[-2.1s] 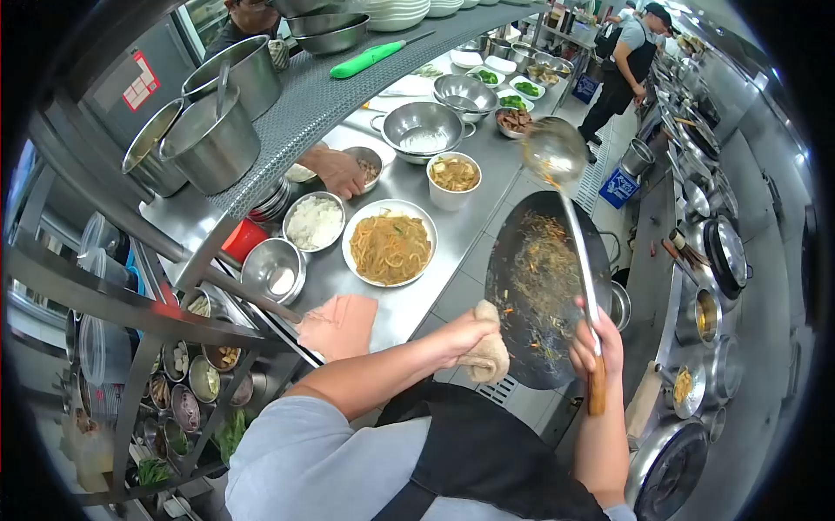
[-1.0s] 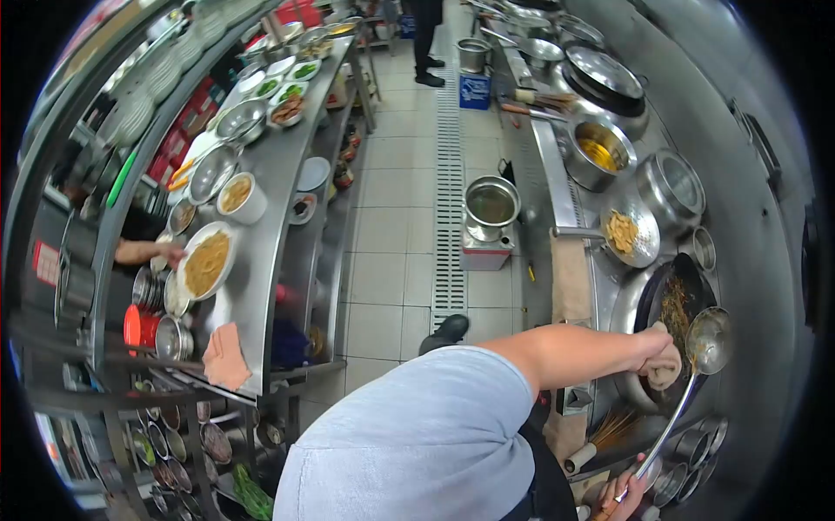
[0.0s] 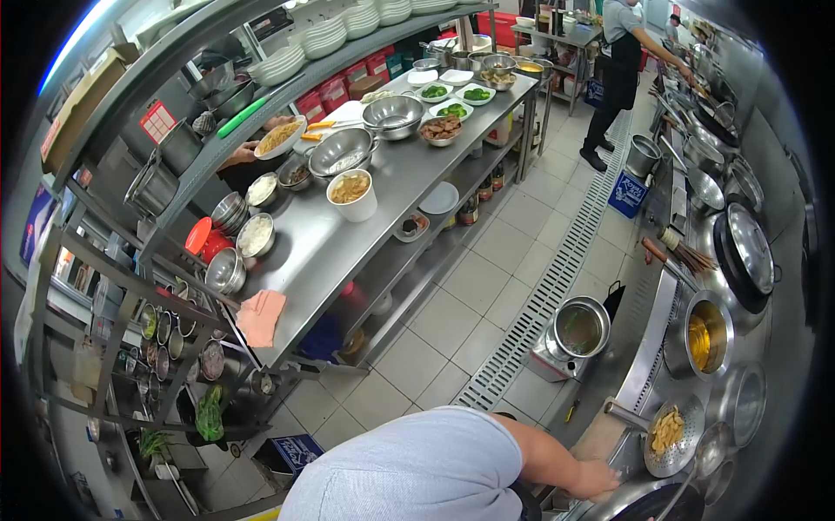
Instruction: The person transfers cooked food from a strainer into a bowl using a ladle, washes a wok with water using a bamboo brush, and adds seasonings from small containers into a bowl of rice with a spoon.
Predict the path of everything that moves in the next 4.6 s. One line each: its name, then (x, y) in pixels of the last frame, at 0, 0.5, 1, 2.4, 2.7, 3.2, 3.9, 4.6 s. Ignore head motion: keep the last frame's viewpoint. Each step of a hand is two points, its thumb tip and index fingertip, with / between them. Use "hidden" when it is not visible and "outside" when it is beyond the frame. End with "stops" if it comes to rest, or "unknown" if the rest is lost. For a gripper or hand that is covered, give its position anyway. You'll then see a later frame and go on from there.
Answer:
steel ladle with wooden handle: (678, 495) (676, 496) (677, 512) (545, 403) (460, 242) (408, 200) (413, 196) (418, 175)
perforated steel strainer with handle: (671, 434) (671, 434) (673, 432) (490, 308) (416, 211) (401, 186) (418, 189) (408, 189)
beige cloth: outside (581, 497) (576, 472) (576, 472) hidden hidden hidden hidden
left hand: (591, 490)/(606, 481) (581, 488)/(588, 478) (614, 422)/(621, 403) (398, 389)/(402, 380) (345, 308)/(353, 300) (341, 254)/(347, 253) (358, 252)/(363, 250) (344, 249)/(352, 249)
right hand: outside/(631, 519) outside outside (495, 514)/(516, 481) (443, 357)/(465, 324) (403, 260)/(411, 249) (421, 241)/(418, 237) (424, 226)/(424, 221)

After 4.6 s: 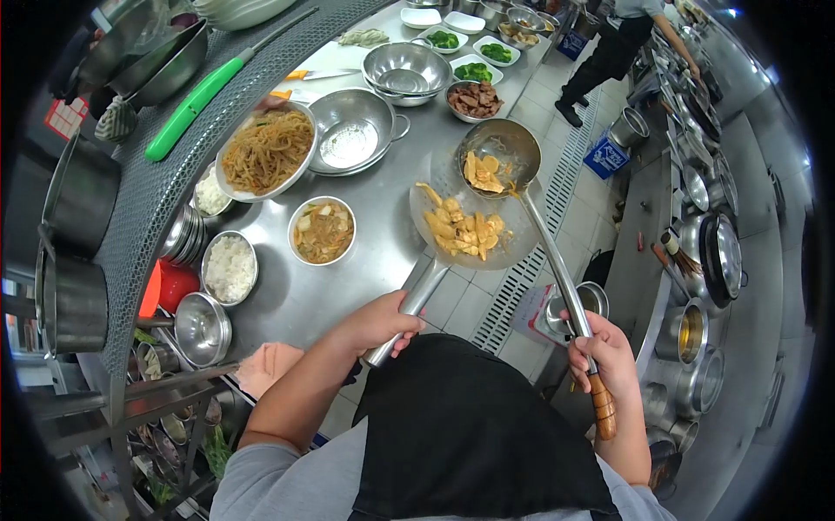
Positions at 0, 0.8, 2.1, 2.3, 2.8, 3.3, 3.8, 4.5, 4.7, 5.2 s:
steel ladle with wooden handle: (545, 244) (406, 168) (564, 259) (558, 276) (581, 272) (592, 264) (576, 267) (591, 263) (591, 252) (575, 239)
perforated steel strainer with handle: (472, 211) (459, 214) (472, 189) (495, 192) (513, 200) (520, 200) (523, 195) (530, 192) (528, 192) (505, 193)
left hand: (423, 325)/(422, 314) (412, 330)/(412, 321) (427, 302)/(423, 294) (445, 299)/(440, 289) (462, 302)/(457, 293) (465, 302)/(460, 293) (480, 292)/(473, 286) (488, 289)/(480, 280) (484, 290)/(477, 283) (469, 296)/(463, 288)
right hand: (580, 340)/(563, 318) (482, 281)/(456, 247) (575, 362)/(577, 326) (557, 365)/(559, 336) (587, 348)/(577, 328) (607, 340)/(594, 319) (581, 343)/(576, 323) (605, 333)/(589, 313) (606, 336)/(591, 313) (606, 327)/(587, 305)

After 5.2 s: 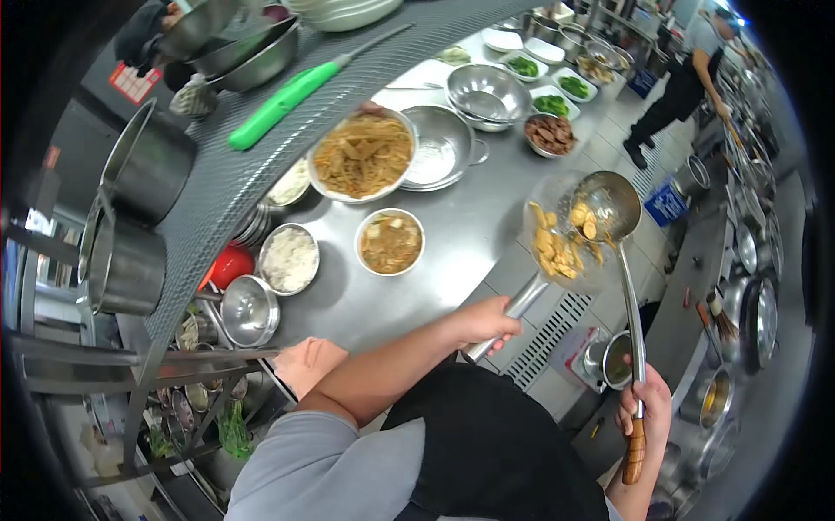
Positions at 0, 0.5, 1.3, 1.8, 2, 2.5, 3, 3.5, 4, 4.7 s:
steel ladle with wooden handle: (629, 293) (493, 194) (477, 179) (615, 336) (605, 349) (633, 388) (665, 377) (650, 361) (635, 341) (584, 324)
perforated steel strainer with handle: (571, 237) (556, 236) (541, 233) (590, 263) (608, 282) (638, 305) (640, 306) (630, 302) (607, 282) (546, 255)
left hand: (521, 331)/(516, 322) (504, 341)/(500, 332) (485, 340)/(482, 332) (528, 342)/(523, 333) (550, 342)/(543, 335) (580, 361)/(574, 355) (586, 366)/(580, 357) (580, 360)/(574, 352) (561, 352)/(555, 341) (497, 346)/(491, 338)
right hand: (640, 382)/(628, 358) (542, 292)/(523, 266) (502, 272)/(497, 245) (598, 399)/(608, 376) (598, 421)/(614, 396) (621, 457)/(633, 430) (639, 425)/(649, 406) (636, 412)/(643, 390) (637, 372)/(634, 377) (596, 375)/(584, 363)

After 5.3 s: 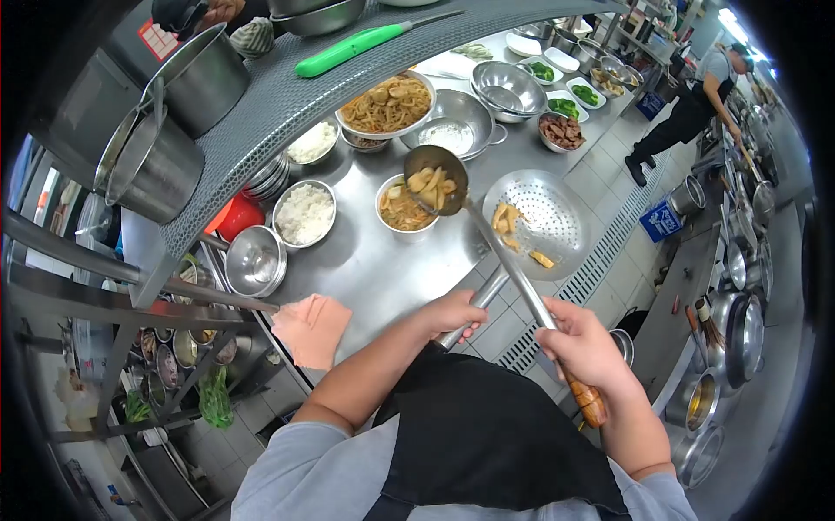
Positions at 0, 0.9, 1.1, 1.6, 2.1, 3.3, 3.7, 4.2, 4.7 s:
steel ladle with wooden handle: (496, 247) (590, 260) (598, 293) (573, 293) (602, 275) (573, 254) (550, 183) (449, 132) (565, 158)
perforated steel strainer with handle: (532, 228) (522, 219) (531, 208) (555, 224) (549, 204) (544, 185) (535, 185) (551, 189) (544, 199)
left hand: (487, 318)/(485, 312) (478, 308)/(476, 301) (489, 300)/(483, 290) (509, 304)/(502, 291) (501, 288)/(496, 279) (504, 267)/(498, 261) (494, 263)/(489, 260) (501, 283)/(499, 276) (495, 284)/(492, 279)
right hand: (538, 335)/(526, 301) (601, 334)/(597, 307) (604, 358)/(596, 349) (582, 338)/(572, 336) (606, 325)/(601, 328) (605, 307)/(584, 298) (586, 254)/(565, 244) (462, 179)/(465, 161) (593, 238)/(581, 226)

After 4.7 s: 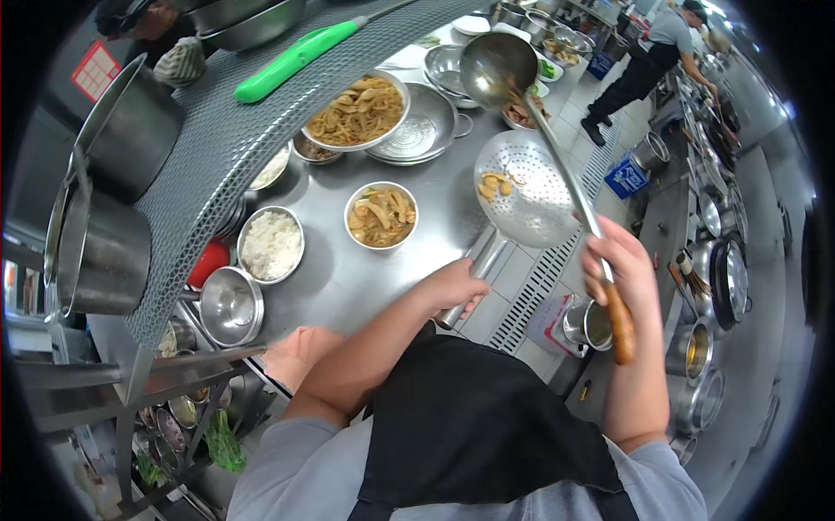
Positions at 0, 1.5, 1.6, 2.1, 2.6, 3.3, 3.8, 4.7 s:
steel ladle with wooden handle: (555, 156) (436, 251) (415, 245) (449, 207) (461, 193) (459, 172) (453, 211) (599, 397)
perforated steel strainer with handle: (526, 193) (349, 242) (344, 232) (326, 224) (327, 223) (313, 248) (300, 232) (631, 372)
left hand: (489, 289)/(483, 283) (365, 366)/(356, 363) (363, 364)/(354, 358) (376, 347)/(368, 345) (410, 338)/(394, 339) (423, 362)/(406, 361) (365, 360)/(352, 356) (546, 440)/(544, 425)
right hand: (594, 241)/(577, 226) (519, 300)/(503, 270) (502, 292)/(484, 262) (533, 224)/(513, 205) (536, 195)/(517, 180) (536, 200)/(514, 175) (542, 226)/(523, 206) (570, 455)/(569, 466)

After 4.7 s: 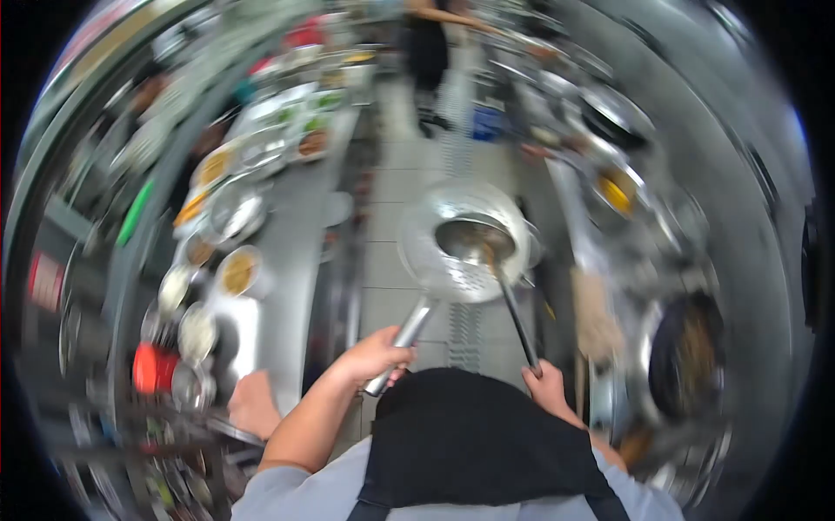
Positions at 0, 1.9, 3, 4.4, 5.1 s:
steel ladle with wooden handle: (506, 297) (719, 278) (715, 228) (698, 233) (741, 308)
perforated steel strainer with handle: (461, 245) (653, 254) (653, 257) (657, 251) (659, 261)
left hand: (415, 356)/(413, 346) (601, 284)/(596, 290) (608, 276)/(604, 290) (614, 270)/(607, 270) (553, 402)/(552, 400)
right hand: (525, 369)/(538, 380) (717, 296)/(716, 299) (705, 254)/(704, 259) (696, 245)/(696, 249) (748, 344)/(740, 331)

